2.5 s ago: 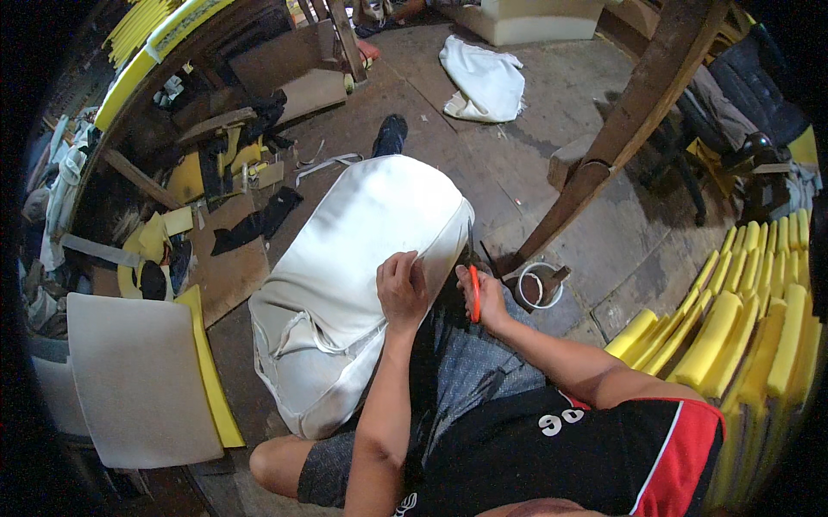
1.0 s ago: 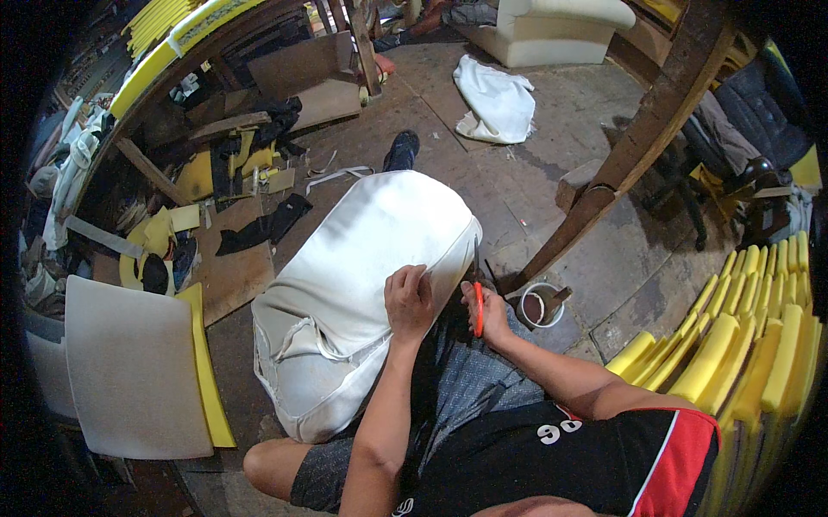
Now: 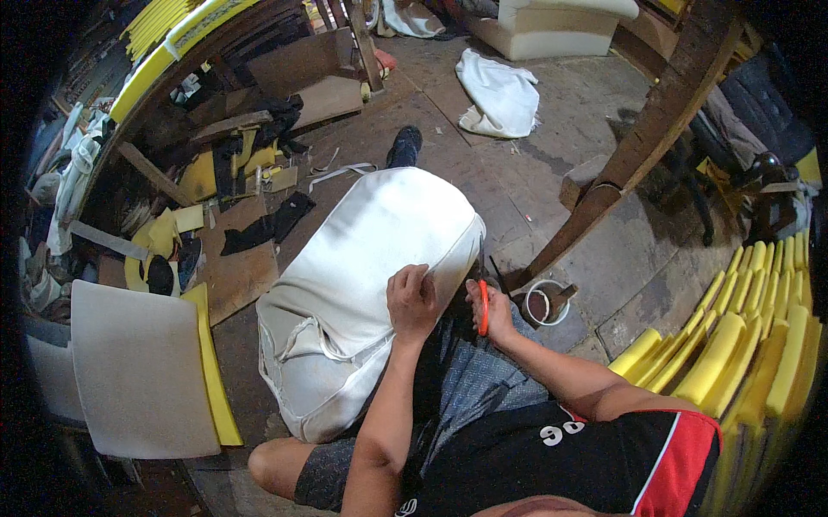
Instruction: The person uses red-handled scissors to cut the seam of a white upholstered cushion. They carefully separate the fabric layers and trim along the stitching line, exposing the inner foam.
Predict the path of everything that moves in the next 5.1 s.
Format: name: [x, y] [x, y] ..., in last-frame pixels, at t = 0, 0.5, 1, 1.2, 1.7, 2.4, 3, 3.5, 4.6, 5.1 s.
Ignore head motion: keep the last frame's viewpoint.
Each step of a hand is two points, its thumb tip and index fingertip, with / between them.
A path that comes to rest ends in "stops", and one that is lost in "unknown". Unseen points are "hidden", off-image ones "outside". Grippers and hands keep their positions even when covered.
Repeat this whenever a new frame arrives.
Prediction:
red-handled scissors: [483, 284] [483, 284] [482, 283] [483, 283] [482, 284] [482, 283] [482, 283] [485, 281] [523, 227] [488, 215]
white upholstered cushion cover: [367, 292] [365, 294] [365, 294] [365, 294] [366, 293] [367, 293] [367, 294] [372, 294] [390, 278] [370, 289]
left hand: [428, 278]/[425, 267] [428, 278]/[425, 267] [429, 277]/[425, 267] [428, 277]/[425, 266] [428, 277]/[425, 266] [428, 278]/[425, 267] [429, 278]/[426, 267] [428, 276]/[425, 268] [414, 279]/[411, 281] [405, 318]/[384, 287]
right hand: [472, 283]/[472, 303] [472, 282]/[472, 303] [472, 284]/[473, 303] [472, 283]/[473, 303] [473, 283]/[473, 303] [471, 283]/[472, 302] [472, 283]/[472, 303] [474, 284]/[474, 302] [509, 223]/[498, 233] [470, 215]/[464, 222]

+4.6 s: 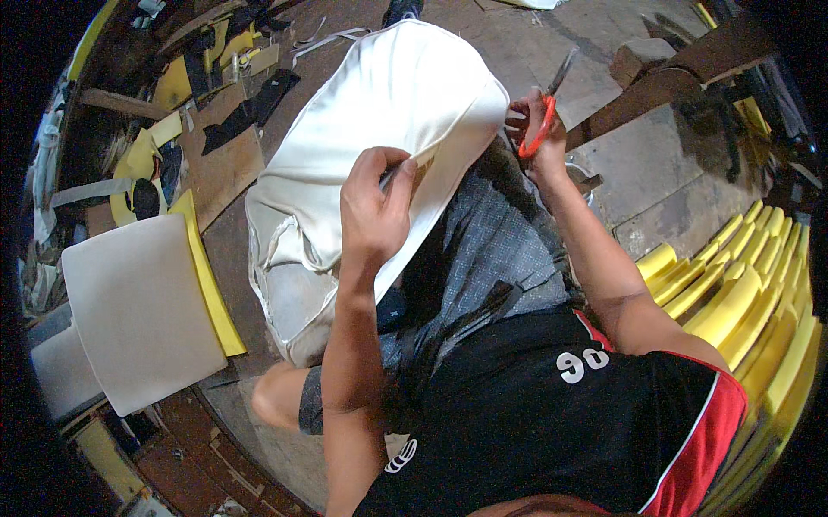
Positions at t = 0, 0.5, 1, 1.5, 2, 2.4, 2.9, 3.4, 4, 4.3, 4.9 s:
red-handled scissors: [550, 101] [507, 80] outside [175, 0] outside [512, 128] [365, 305] [362, 306] [354, 306] [356, 305] [346, 304]
white upholstered cushion cover: [375, 162] [353, 173] [271, 181] [199, 222] [219, 198] [239, 182] [216, 204] [223, 209] [225, 204] stops
left hand: [409, 161]/[404, 162] [399, 207]/[371, 170] [363, 238]/[319, 209] [228, 246]/[210, 247] [263, 251]/[260, 243] [264, 255]/[258, 246] [219, 249]/[221, 240] [233, 250]/[228, 241] [235, 252]/[232, 243] [230, 251]/[230, 239] [240, 249]/[236, 238]
right hand: [533, 93]/[517, 103] [484, 78]/[475, 86] outside [167, 51]/[181, 4] [228, 33]/outside [431, 191]/[432, 104] [354, 349]/[352, 320] [353, 340]/[359, 337] [349, 348]/[356, 327] [352, 339]/[359, 330] [336, 341]/[347, 329]

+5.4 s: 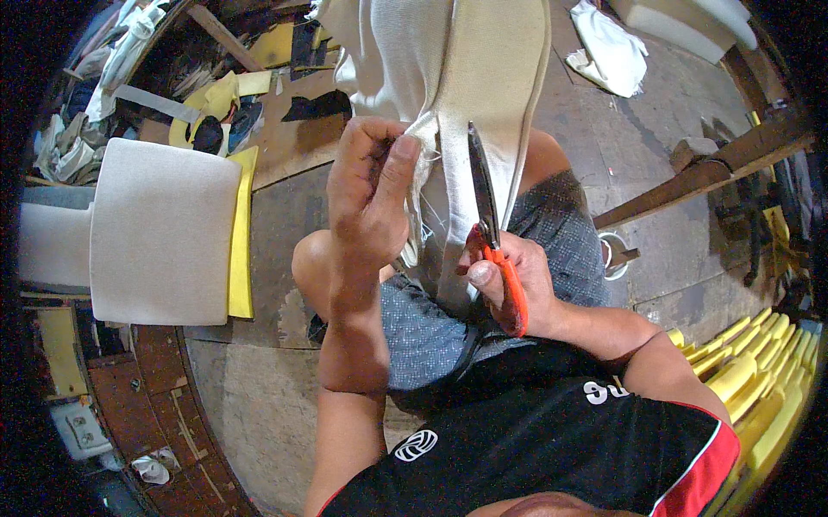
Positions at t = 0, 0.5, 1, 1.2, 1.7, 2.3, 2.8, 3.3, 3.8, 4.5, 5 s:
red-handled scissors: [492, 242] [479, 234] [485, 230] [481, 235] [476, 228] [490, 226] [475, 230] [476, 220] [472, 219] [474, 212] [482, 228]
white upholstered cushion cover: [440, 110] [442, 108] [440, 109] [440, 107] [441, 106] [439, 107] [440, 102] [438, 101] [434, 95] [436, 89] [423, 103]
right hand: [469, 266]/[463, 268] [464, 251]/[466, 275] [471, 249]/[459, 267] [471, 250]/[455, 269] [468, 242]/[455, 267] [471, 246]/[462, 269] [471, 239]/[449, 265] [467, 232]/[448, 260] [467, 232]/[447, 261] [457, 229]/[454, 262] [467, 250]/[459, 258]

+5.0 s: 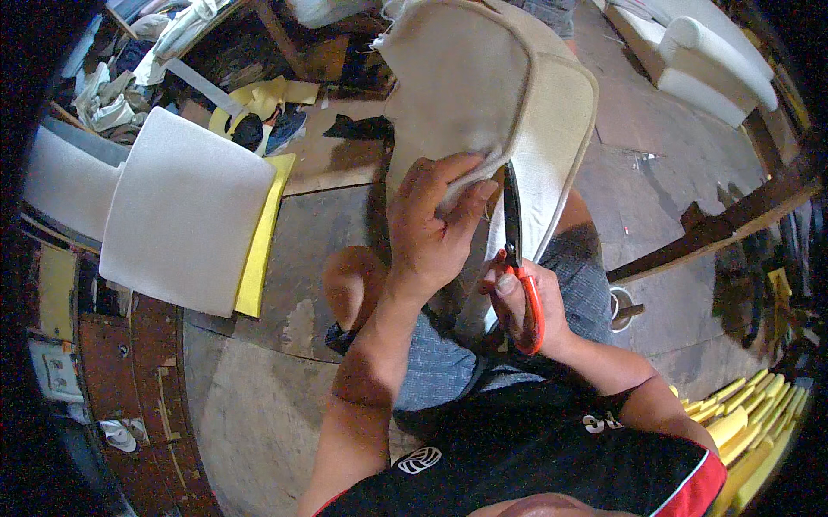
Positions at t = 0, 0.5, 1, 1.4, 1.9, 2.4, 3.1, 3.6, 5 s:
white upholstered cushion cover: [483, 145] [476, 134] [454, 137] [467, 136] [476, 133] [494, 153] [493, 147] stops
left hand: [478, 182]/[468, 163] [478, 177]/[470, 162] [478, 179]/[470, 164] [485, 179]/[479, 166] [479, 178]/[471, 164] [466, 179]/[460, 168] [469, 183]/[465, 173] [467, 177]/[456, 167] [461, 178]/[455, 166]
right hand: [501, 276]/[489, 286] [491, 291]/[485, 299] [496, 285]/[490, 292] [498, 283]/[488, 292] [500, 284]/[490, 295] [505, 284]/[479, 297] [501, 269]/[473, 289] [502, 281]/[474, 297] [498, 267]/[471, 284]

